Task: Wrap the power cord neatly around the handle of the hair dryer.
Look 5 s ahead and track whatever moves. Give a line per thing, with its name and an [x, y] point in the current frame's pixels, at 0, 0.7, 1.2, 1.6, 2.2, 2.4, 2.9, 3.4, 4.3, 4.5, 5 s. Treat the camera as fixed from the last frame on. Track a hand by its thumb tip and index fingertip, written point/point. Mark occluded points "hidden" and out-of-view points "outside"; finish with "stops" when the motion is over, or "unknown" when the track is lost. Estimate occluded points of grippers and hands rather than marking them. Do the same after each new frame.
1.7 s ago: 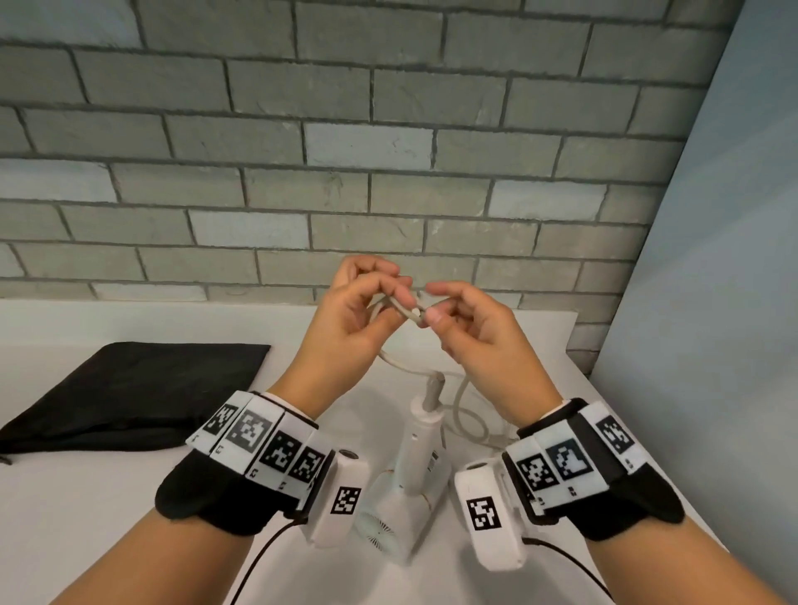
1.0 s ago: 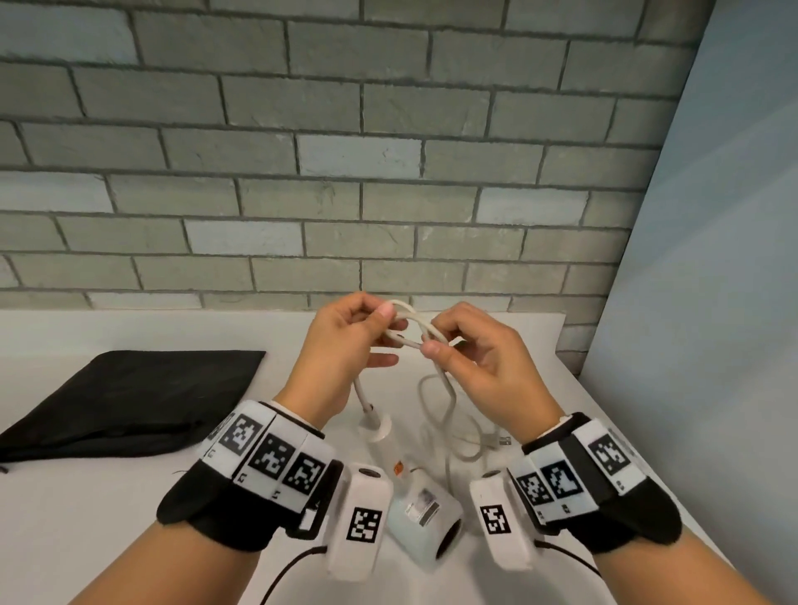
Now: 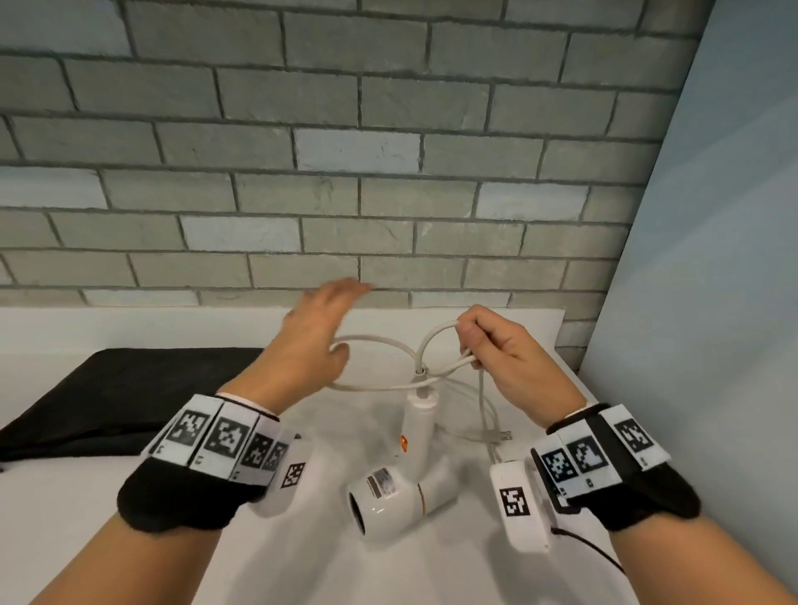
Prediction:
white hair dryer with power cord: [411, 468] [419, 474] [417, 457] [413, 469] [416, 456] [412, 461] [421, 455] [418, 458] [434, 452] [429, 456] [429, 471]
left hand: [349, 337]/[367, 290] [328, 289]/[330, 317] [377, 337]/[393, 322] [420, 320]/[426, 346] [307, 323]/[316, 319] [378, 351]/[372, 311] [281, 308]/[290, 311] [426, 349]/[450, 319] [371, 475]/[371, 443] [350, 540]/[358, 503] [383, 398]/[392, 362]
right hand: [458, 322]/[461, 349] [481, 320]/[480, 350] [473, 319]/[476, 346] [468, 333]/[471, 358] [492, 359]/[506, 361] [474, 358]/[485, 361] [497, 383]/[514, 376] [476, 359]/[498, 361] [475, 270]/[463, 296] [503, 256]/[488, 283] [479, 289]/[468, 313]

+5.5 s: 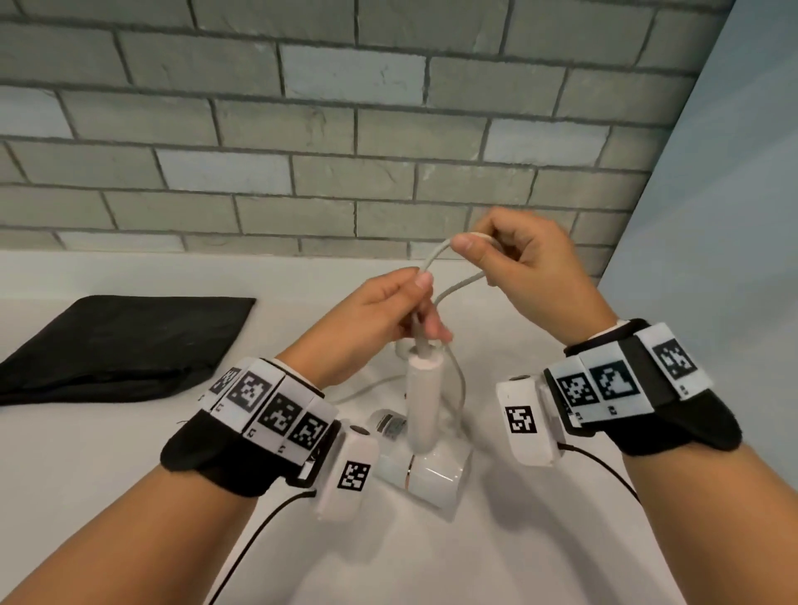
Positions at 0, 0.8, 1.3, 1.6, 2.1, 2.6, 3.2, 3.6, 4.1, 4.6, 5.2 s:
white hair dryer with power cord: [421, 440] [360, 435] [352, 429] [349, 442] [358, 450] [366, 431] [345, 424] [364, 437] [375, 445] [350, 422] [376, 459]
left hand: [433, 273]/[429, 313] [355, 253]/[370, 284] [341, 234]/[365, 283] [370, 243]/[394, 292] [407, 296]/[434, 321] [405, 285]/[434, 318] [347, 258]/[359, 215] [412, 297]/[433, 325] [384, 276]/[398, 302] [392, 286]/[401, 316] [387, 285]/[407, 303]
right hand: [453, 231]/[474, 259] [433, 332]/[425, 341] [415, 380]/[390, 373] [444, 362]/[429, 369] [447, 241]/[444, 245] [399, 274]/[383, 273] [415, 359]/[424, 375] [412, 222]/[418, 217] [376, 373]/[359, 363] [444, 292]/[459, 289] [396, 298]/[390, 286]

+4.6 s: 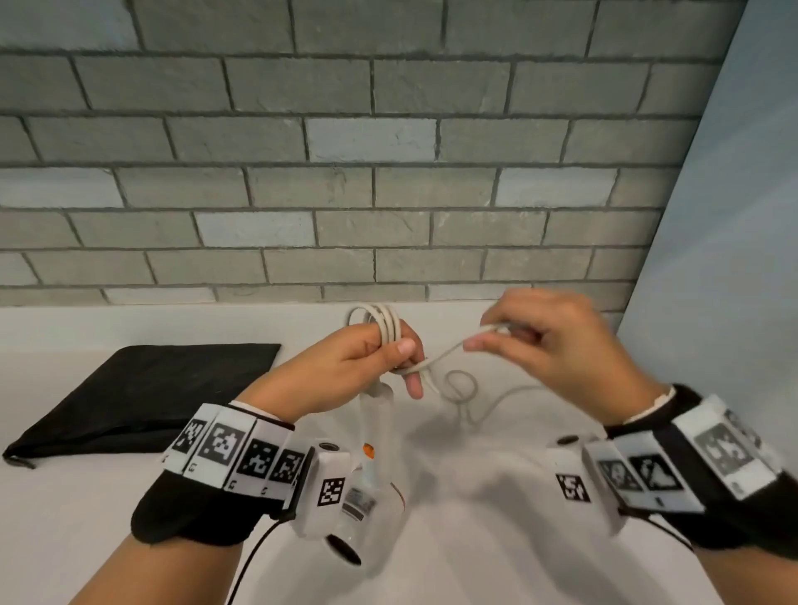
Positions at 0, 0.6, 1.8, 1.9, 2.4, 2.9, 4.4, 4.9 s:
white hair dryer with power cord: [377, 478] [403, 514] [384, 499] [381, 502] [385, 494] [392, 486] [377, 493] [360, 494]
left hand: [414, 340]/[423, 367] [409, 341]/[429, 356] [405, 335]/[413, 356] [402, 337]/[408, 357] [403, 325]/[412, 345] [415, 324]/[408, 344] [374, 309]/[367, 324] [357, 309]/[352, 323]
right hand: [464, 345]/[478, 341] [417, 345]/[410, 333] [424, 315]/[411, 331] [423, 321]/[411, 325] [406, 349]/[397, 343] [405, 364]/[402, 355] [462, 412]/[455, 372] [507, 410]/[511, 421]

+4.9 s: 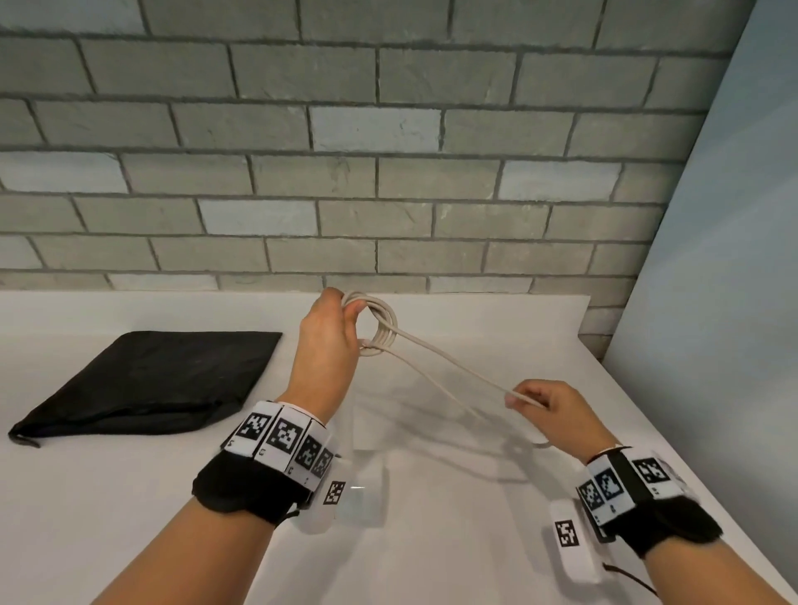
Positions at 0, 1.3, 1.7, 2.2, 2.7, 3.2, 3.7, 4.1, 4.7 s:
white hair dryer with power cord: [357, 476] [359, 474] [356, 472] [365, 468] [370, 478] [367, 475] [368, 476] [376, 473] [377, 471]
left hand: [357, 296]/[352, 309] [365, 303]/[357, 318] [377, 304]/[366, 326] [376, 308]/[372, 323] [390, 320]/[384, 335] [383, 312]/[378, 325] [368, 300]/[363, 315] [371, 292]/[366, 309] [364, 294]/[366, 307]
right hand: [504, 399]/[507, 410] [478, 392]/[462, 389] [447, 329]/[447, 351] [418, 343]/[401, 340] [407, 339]/[394, 322] [384, 352]/[385, 306] [438, 382]/[437, 386] [489, 396]/[491, 387] [519, 392]/[513, 407]

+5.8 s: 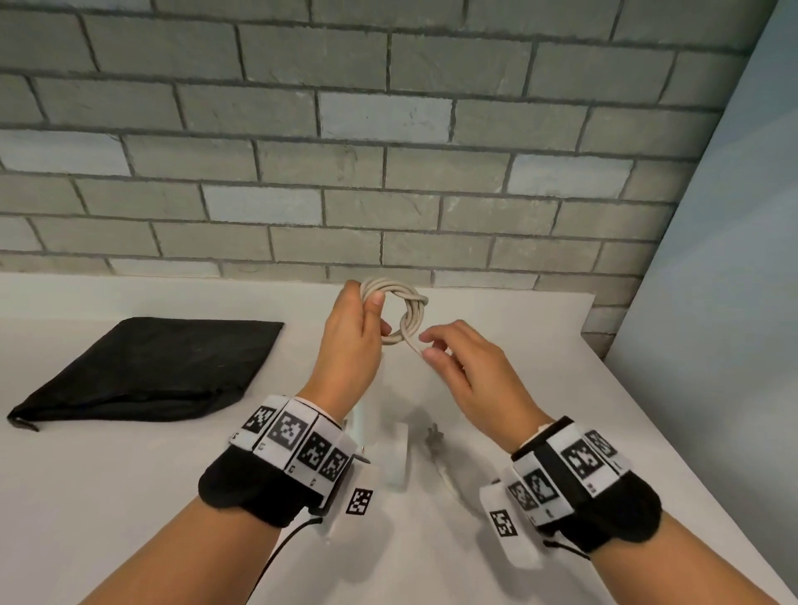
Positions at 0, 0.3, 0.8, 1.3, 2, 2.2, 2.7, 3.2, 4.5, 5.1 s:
white hair dryer with power cord: [378, 447] [381, 444] [391, 456] [392, 454] [391, 452] [391, 452] [392, 456] [392, 460] [391, 463] [388, 466]
left hand: [376, 286]/[377, 297] [375, 290]/[386, 305] [400, 291]/[414, 296] [414, 299]/[394, 326] [414, 297]/[405, 317] [412, 297]/[409, 312] [418, 306]/[425, 329] [420, 310]/[424, 334] [422, 338]/[418, 338] [424, 322]/[407, 332]
right hand: [423, 350]/[418, 342] [407, 380]/[398, 380] [410, 364]/[404, 326] [420, 345]/[424, 311] [420, 339]/[421, 316] [417, 337]/[417, 304] [438, 331]/[415, 289] [427, 328]/[428, 314] [448, 330]/[455, 344] [545, 291]/[558, 294]

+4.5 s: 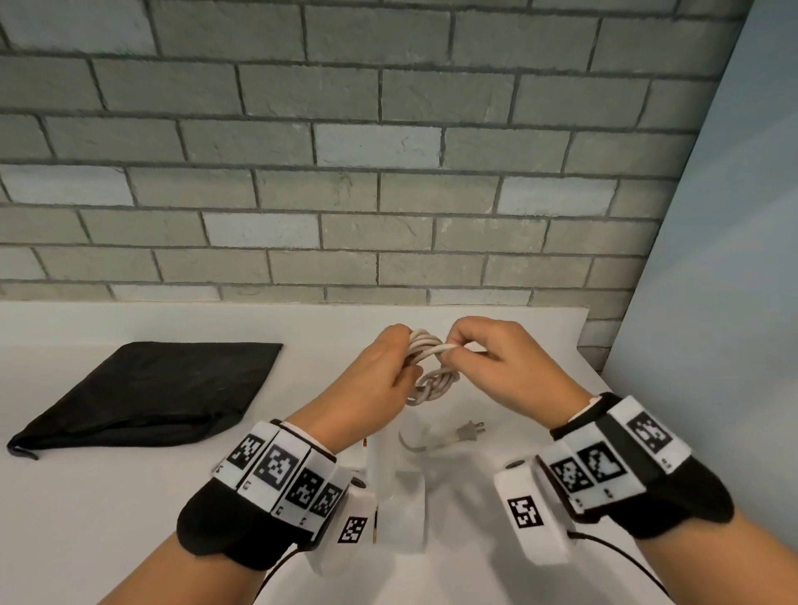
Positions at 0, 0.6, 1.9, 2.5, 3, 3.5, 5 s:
white hair dryer with power cord: [389, 483] [386, 486] [391, 504] [396, 505] [396, 502] [402, 499] [392, 486]
left hand: [417, 358]/[413, 357] [419, 342]/[402, 352] [416, 328]/[402, 356] [419, 336]/[409, 360] [428, 338]/[414, 355] [423, 326]/[410, 343] [396, 321]/[403, 344]
right hand: [441, 349]/[449, 363] [534, 310]/[545, 312] [540, 338]/[523, 328] [428, 361]/[421, 337] [427, 372]/[428, 333] [470, 380]/[468, 380] [456, 359]/[445, 352]

